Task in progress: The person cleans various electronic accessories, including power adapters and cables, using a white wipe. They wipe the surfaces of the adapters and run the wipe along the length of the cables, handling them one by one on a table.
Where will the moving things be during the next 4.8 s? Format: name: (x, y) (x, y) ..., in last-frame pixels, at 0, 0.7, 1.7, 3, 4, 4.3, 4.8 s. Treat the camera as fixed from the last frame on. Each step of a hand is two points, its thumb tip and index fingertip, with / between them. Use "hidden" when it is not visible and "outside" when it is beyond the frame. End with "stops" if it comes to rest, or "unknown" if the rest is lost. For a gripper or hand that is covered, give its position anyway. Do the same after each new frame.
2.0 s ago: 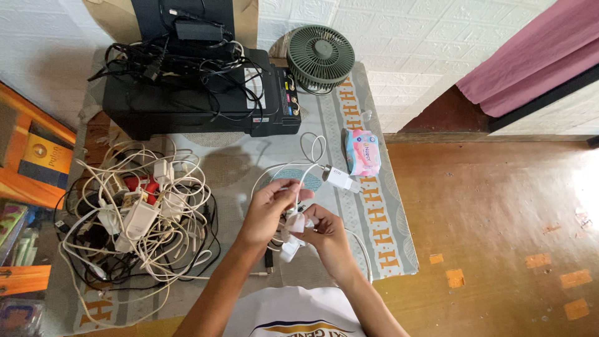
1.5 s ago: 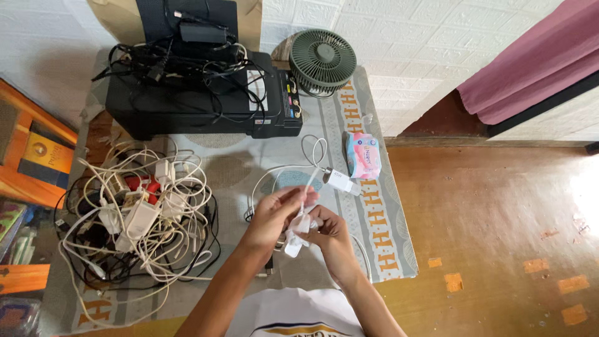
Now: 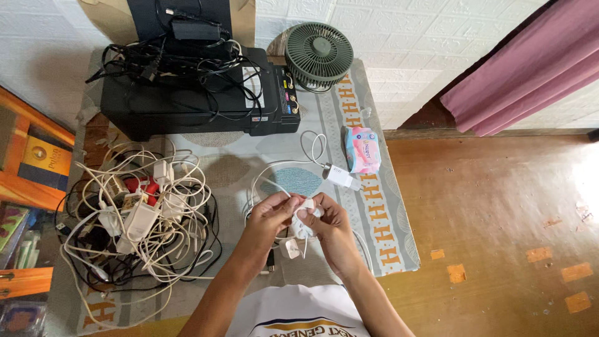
white wipe: (303, 221) (303, 226) (355, 201) (296, 226) (294, 239) (290, 218) (292, 228)
white square charger with cable: (292, 248) (296, 250) (297, 249) (293, 259) (292, 260) (295, 262) (297, 260)
left hand: (294, 201)/(305, 206) (263, 182)/(275, 182) (180, 163)/(195, 158) (274, 179)/(288, 185) (250, 172)/(260, 180) (276, 192)/(285, 202) (259, 187)/(270, 199)
right hand: (301, 213)/(307, 214) (298, 221)/(309, 222) (353, 191)/(362, 198) (291, 215)/(295, 213) (287, 228)/(291, 226) (286, 207)/(290, 205) (286, 220)/(292, 218)

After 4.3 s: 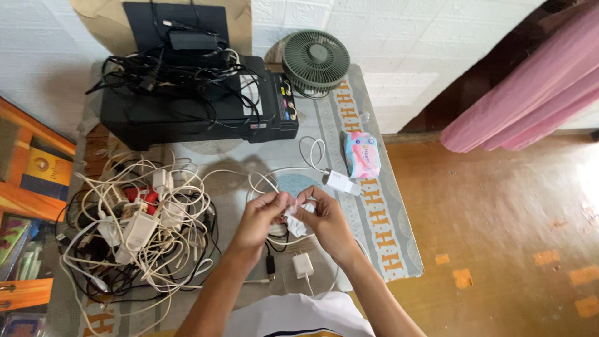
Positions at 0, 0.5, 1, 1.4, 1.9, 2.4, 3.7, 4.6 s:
white wipe: (297, 221) (299, 231) (305, 239) (300, 224) (299, 222) (294, 221) (295, 225) (301, 243)
left hand: (282, 195)/(291, 205) (265, 190)/(276, 203) (250, 184)/(260, 190) (264, 190)/(280, 196) (277, 203)/(283, 198) (282, 211)/(289, 205) (282, 211)/(291, 208) (263, 203)/(271, 195)
right hand: (293, 210)/(297, 208) (293, 223)/(298, 221) (301, 232)/(304, 229) (295, 218)/(301, 216) (294, 220)/(300, 217) (293, 223)/(299, 219) (296, 221)/(300, 210) (305, 249)/(309, 244)

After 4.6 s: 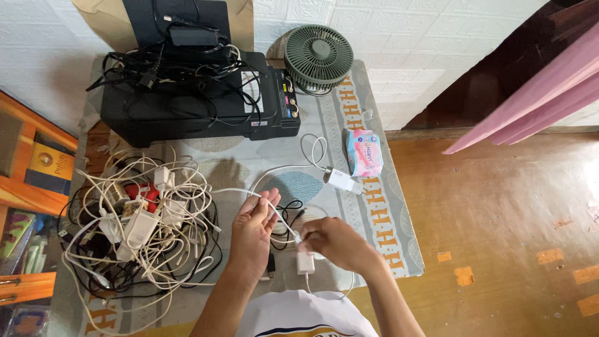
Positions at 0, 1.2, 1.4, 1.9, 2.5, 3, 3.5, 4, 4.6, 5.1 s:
white wipe: (299, 242) (304, 247) (321, 245) (294, 231) (296, 218) (299, 229) (293, 249) (282, 255) (270, 246) (267, 230)
left hand: (262, 201)/(270, 192) (259, 206)/(265, 201) (251, 202)/(257, 202) (280, 208)/(284, 199) (287, 213)/(292, 205) (254, 207)/(270, 204) (234, 210)/(245, 201) (242, 207)/(248, 199) (245, 204)/(249, 200) (228, 198)/(237, 194)
right hand: (303, 247)/(307, 242) (307, 252)/(308, 247) (326, 247)/(323, 242) (289, 219)/(285, 215) (295, 221)/(301, 219) (298, 232)/(304, 226) (293, 250)/(297, 242) (284, 257)/(288, 251) (277, 245)/(280, 242) (270, 229)/(276, 229)

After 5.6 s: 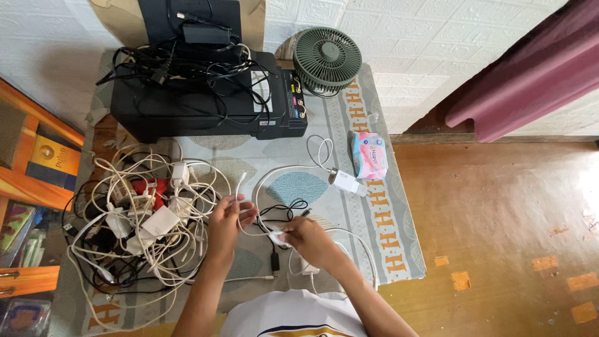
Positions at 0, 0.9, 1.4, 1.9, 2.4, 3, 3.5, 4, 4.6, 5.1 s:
white wipe: (278, 238) (306, 224) (310, 204) (299, 208) (282, 212) (280, 221) (280, 241) (299, 249) (304, 251) (300, 225)
left hand: (235, 202)/(245, 197) (232, 202)/(232, 192) (296, 217)/(303, 215) (280, 209)/(288, 204) (268, 201)/(272, 199) (265, 198)/(289, 211) (180, 186)/(214, 182) (251, 188)/(274, 191) (267, 188)/(292, 196) (268, 172)/(294, 180)
right hand: (282, 236)/(284, 234) (308, 215)/(301, 216) (318, 184)/(305, 193) (297, 201)/(292, 209) (284, 219)/(289, 216) (284, 229)/(283, 227) (277, 235)/(286, 239) (281, 224)/(293, 239) (285, 215)/(291, 228) (292, 200)/(295, 217)

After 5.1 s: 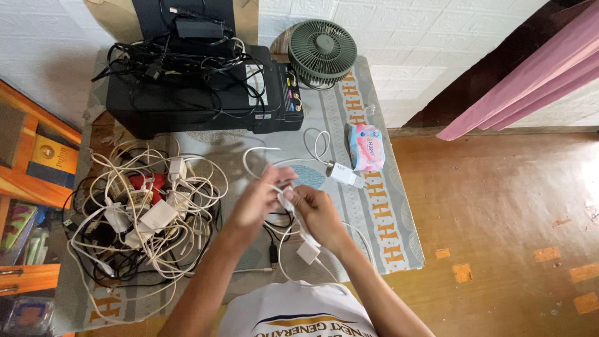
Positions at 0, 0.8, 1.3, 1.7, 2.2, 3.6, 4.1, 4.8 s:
white wipe: (296, 217) (305, 229) (302, 233) (300, 231) (307, 223) (305, 200) (300, 206) (282, 224)
white square charger with cable: (308, 252) (303, 251) (300, 246) (289, 243) (303, 241) (290, 233) (298, 239) (287, 211)
left hand: (263, 166)/(290, 173) (252, 171)/(283, 185) (227, 152)/(251, 167) (233, 167)/(262, 168) (287, 203)/(287, 209) (280, 221)/(292, 221) (284, 215)/(303, 233) (270, 205)/(292, 207)
right hand: (287, 192)/(291, 209) (292, 200)/(288, 219) (291, 215)/(288, 229) (292, 214)/(287, 228) (301, 202)/(294, 218) (316, 190)/(306, 184) (303, 205)/(304, 213) (285, 216)/(296, 232)

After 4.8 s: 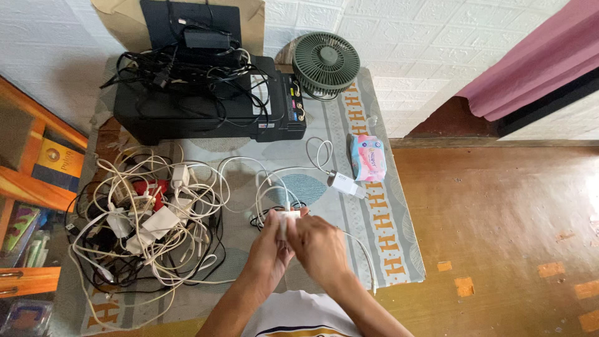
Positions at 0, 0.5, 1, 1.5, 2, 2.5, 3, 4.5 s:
white wipe: (284, 231) (281, 229) (311, 217) (309, 224) (309, 233) (301, 234) (323, 221) (300, 240)
white square charger with cable: (288, 218) (285, 217) (295, 220) (296, 211) (300, 218) (284, 208) (165, 181) (198, 238)
left hand: (271, 212)/(294, 214) (263, 215)/(292, 215) (273, 204)/(305, 207) (272, 203)/(299, 205) (280, 213)/(298, 212) (265, 207)/(282, 203) (144, 182)/(154, 167) (256, 221)/(256, 197)
right hand: (286, 224)/(296, 240) (279, 230)/(294, 243) (314, 210)/(296, 226) (313, 205)/(298, 218) (310, 214)/(294, 218) (304, 222)/(294, 228) (332, 208)/(324, 218) (301, 230)/(298, 232)

